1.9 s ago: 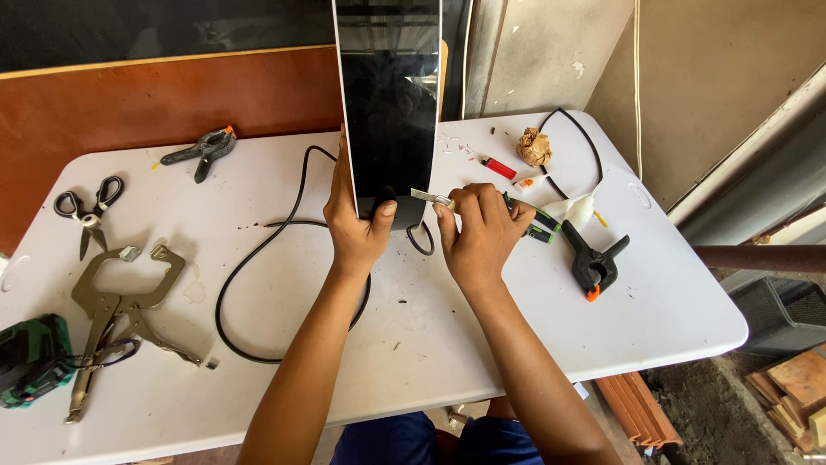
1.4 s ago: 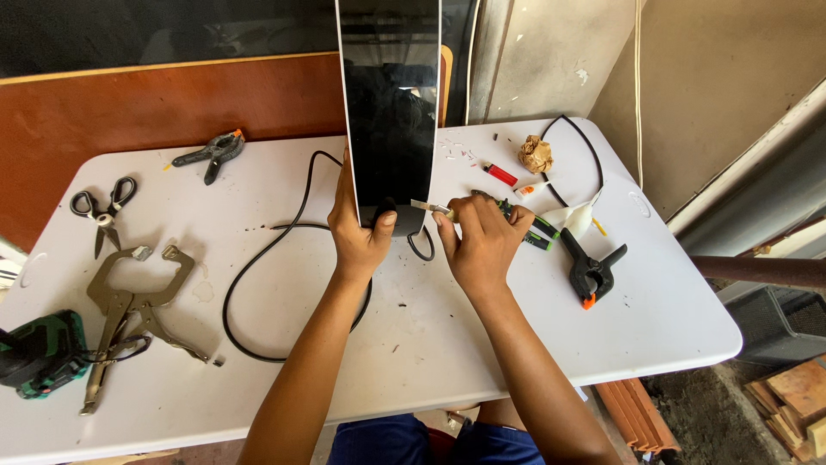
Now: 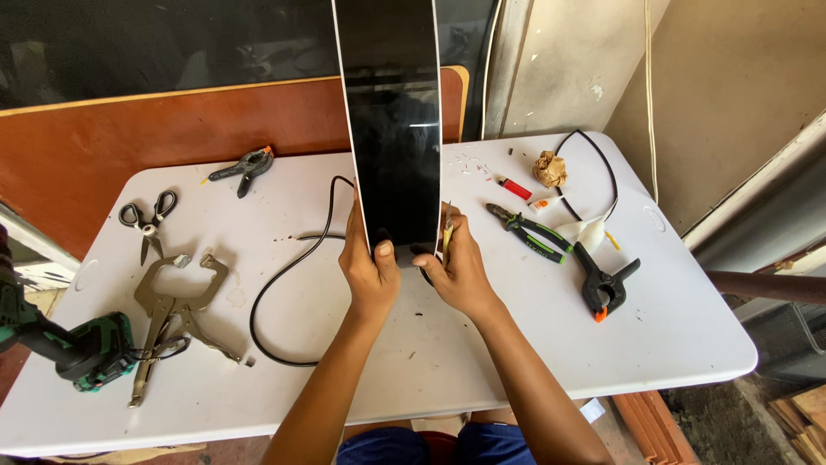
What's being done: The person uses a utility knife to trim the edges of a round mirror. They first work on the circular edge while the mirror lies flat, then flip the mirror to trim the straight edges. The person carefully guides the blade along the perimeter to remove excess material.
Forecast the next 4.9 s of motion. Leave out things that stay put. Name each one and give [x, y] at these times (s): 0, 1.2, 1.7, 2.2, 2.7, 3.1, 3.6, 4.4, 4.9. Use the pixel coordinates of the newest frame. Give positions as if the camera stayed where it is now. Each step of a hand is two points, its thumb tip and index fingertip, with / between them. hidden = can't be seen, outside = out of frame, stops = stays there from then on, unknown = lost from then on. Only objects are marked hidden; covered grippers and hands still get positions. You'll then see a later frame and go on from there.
round mirror with black rim and cord: [391, 129] [374, 132] [373, 139] stops
utility knife: [447, 235] [449, 174] [429, 162] [432, 158] [425, 151] [423, 148] [422, 148] [426, 150] [420, 147]
left hand: [384, 244]/[356, 195] [376, 158]/[324, 109] [379, 160]/[320, 116] stops
right hand: [415, 255]/[444, 240] [443, 182]/[435, 183] [439, 175]/[445, 137] [439, 171]/[450, 133] [431, 164]/[442, 128] [429, 161]/[443, 123] [426, 160]/[440, 121] [431, 164]/[446, 125] [425, 159]/[439, 123]

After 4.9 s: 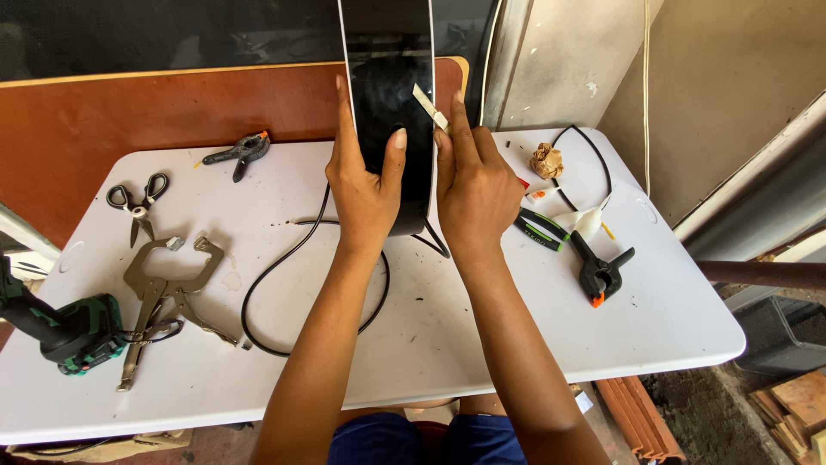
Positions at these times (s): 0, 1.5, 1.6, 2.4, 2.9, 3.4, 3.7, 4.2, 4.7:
utility knife: [439, 119] [442, 120] [448, 106] [439, 117] [438, 108] [440, 113] [449, 100] [435, 180] [448, 153]
left hand: [396, 130]/[339, 86] [405, 162]/[344, 113] [405, 160]/[344, 113] [404, 161]/[346, 114] [404, 162]/[346, 114] [404, 162]/[345, 115] [400, 164]/[343, 117] [399, 167]/[343, 124] [397, 136]/[343, 93]
right hand: [443, 132]/[460, 94] [444, 133]/[456, 99] [449, 118]/[461, 85] [441, 128]/[453, 99] [438, 119]/[452, 84] [441, 126]/[454, 96] [453, 117]/[466, 80] [428, 181]/[422, 154] [449, 164]/[425, 140]

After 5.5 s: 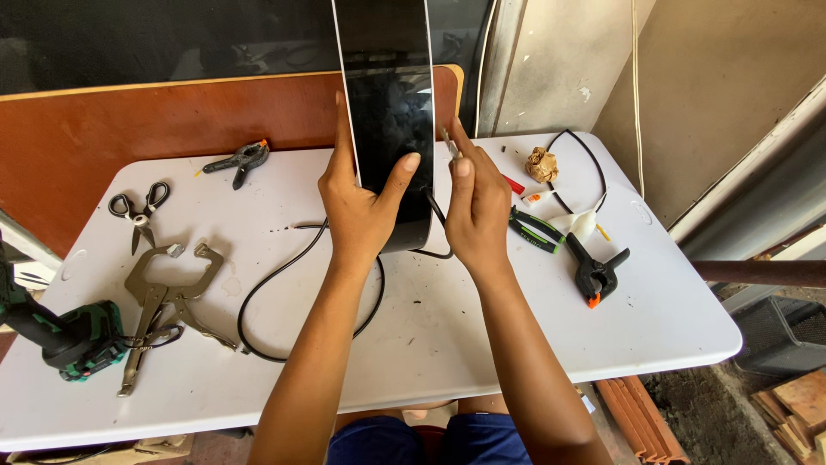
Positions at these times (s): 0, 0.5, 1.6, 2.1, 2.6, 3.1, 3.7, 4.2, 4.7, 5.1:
utility knife: [453, 151] [441, 154] [433, 121] [430, 127] [428, 122] [431, 111] [440, 182] [435, 196] [450, 171] [456, 144]
left hand: [411, 152]/[338, 97] [403, 138]/[335, 83] [395, 117]/[330, 65] [393, 119]/[328, 66] [394, 117]/[328, 65] [396, 117]/[330, 64] [352, 140]/[329, 95] [347, 203]/[342, 163] [350, 180]/[339, 134] [420, 188]/[335, 113]
right hand: [466, 161]/[456, 121] [447, 160]/[458, 124] [434, 130]/[454, 100] [431, 135]/[449, 106] [430, 132]/[448, 102] [431, 122]/[451, 92] [406, 192]/[409, 160] [408, 191]/[408, 178] [406, 169]/[416, 163] [407, 146]/[421, 133]

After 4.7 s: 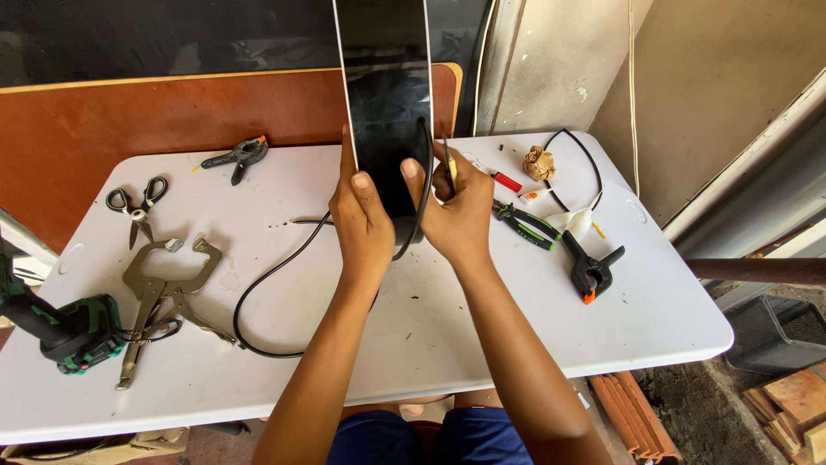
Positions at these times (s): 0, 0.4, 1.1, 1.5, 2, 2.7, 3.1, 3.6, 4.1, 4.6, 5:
utility knife: [450, 165] [457, 139] [446, 166] [445, 170] [438, 179] [432, 169] [432, 170] [432, 163] [432, 159] [432, 160] [433, 152]
left hand: [353, 173]/[342, 128] [422, 181]/[339, 106] [376, 142]/[368, 113] [377, 152]/[356, 118] [375, 148]/[337, 109] [379, 151]/[340, 116] stops
right hand: [408, 163]/[417, 157] [409, 139]/[423, 127] [453, 171]/[442, 130] [453, 170]/[443, 132] [437, 182]/[438, 162] [433, 171]/[439, 152] [434, 173]/[442, 155] [434, 168]/[442, 150] [434, 164]/[442, 147] [436, 166]/[442, 149] [435, 156]/[443, 142]

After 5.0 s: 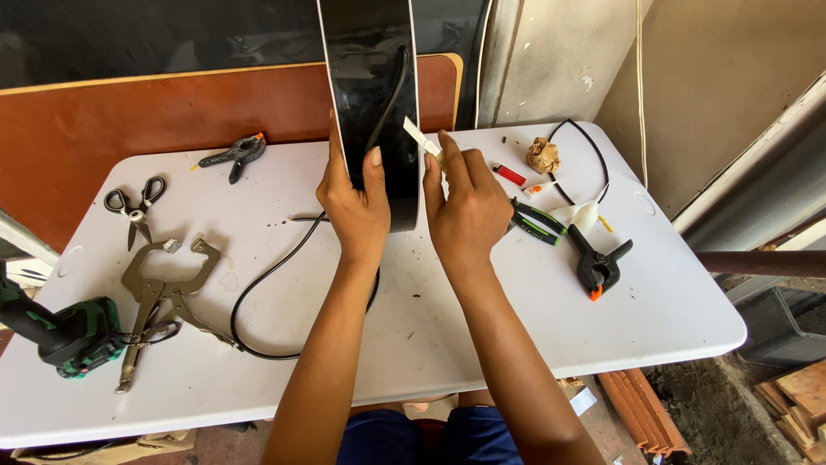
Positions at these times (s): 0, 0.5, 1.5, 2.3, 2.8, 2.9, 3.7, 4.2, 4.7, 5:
right hand: [432, 151]/[441, 136] [429, 156]/[438, 140] [429, 152]/[436, 139] [428, 142]/[432, 129] [433, 163]/[439, 150] [433, 150]/[438, 136] [430, 165]/[436, 152] [433, 160]/[437, 149] [431, 157]/[435, 146] [430, 145]/[434, 135]

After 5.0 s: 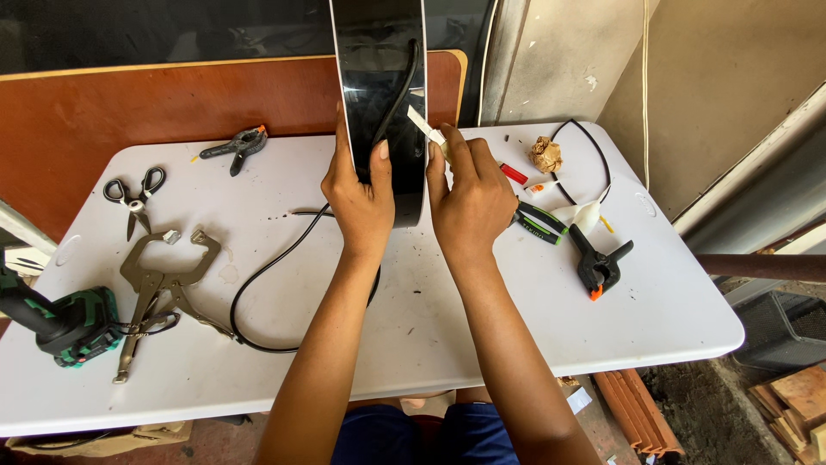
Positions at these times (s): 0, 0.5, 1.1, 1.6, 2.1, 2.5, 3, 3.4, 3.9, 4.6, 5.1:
utility knife: [435, 136] [438, 140] [441, 137] [439, 122] [448, 215] [466, 225] [469, 150] [439, 176] [441, 154] [437, 138] [437, 140]
left hand: [380, 141]/[341, 106] [381, 143]/[343, 106] [381, 141]/[341, 105] [379, 143]/[340, 108] [376, 146]/[338, 109] [386, 132]/[344, 93] [381, 97]/[339, 55] [379, 86]/[331, 46] [378, 88]/[330, 38] [379, 96]/[335, 47] [379, 98]/[335, 50]
right hand: [438, 139]/[442, 129] [442, 146]/[447, 136] [446, 143]/[450, 132] [444, 129]/[449, 117] [424, 190]/[419, 177] [443, 190]/[431, 175] [487, 168]/[455, 142] [449, 179]/[446, 174] [444, 158]/[449, 146] [439, 142]/[447, 131] [437, 146]/[447, 133]

